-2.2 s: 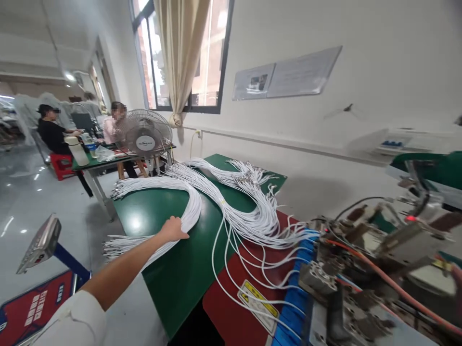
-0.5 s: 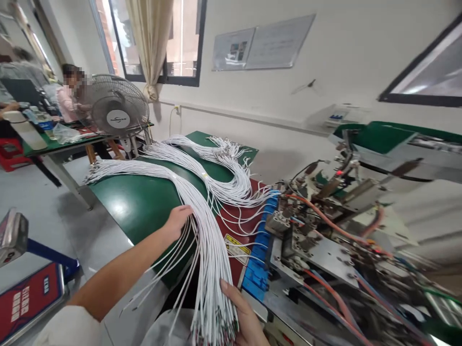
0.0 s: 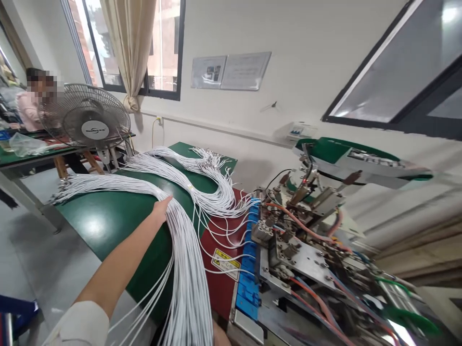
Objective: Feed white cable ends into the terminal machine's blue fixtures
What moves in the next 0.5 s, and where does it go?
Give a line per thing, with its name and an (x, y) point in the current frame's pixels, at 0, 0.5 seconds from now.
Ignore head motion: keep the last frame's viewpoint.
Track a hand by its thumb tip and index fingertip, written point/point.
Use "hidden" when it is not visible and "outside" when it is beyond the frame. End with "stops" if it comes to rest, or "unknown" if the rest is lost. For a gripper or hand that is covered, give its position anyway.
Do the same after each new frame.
bundle of white cables: (173, 210) (171, 194)
left hand: (169, 196)/(171, 198) (168, 177)/(168, 180)

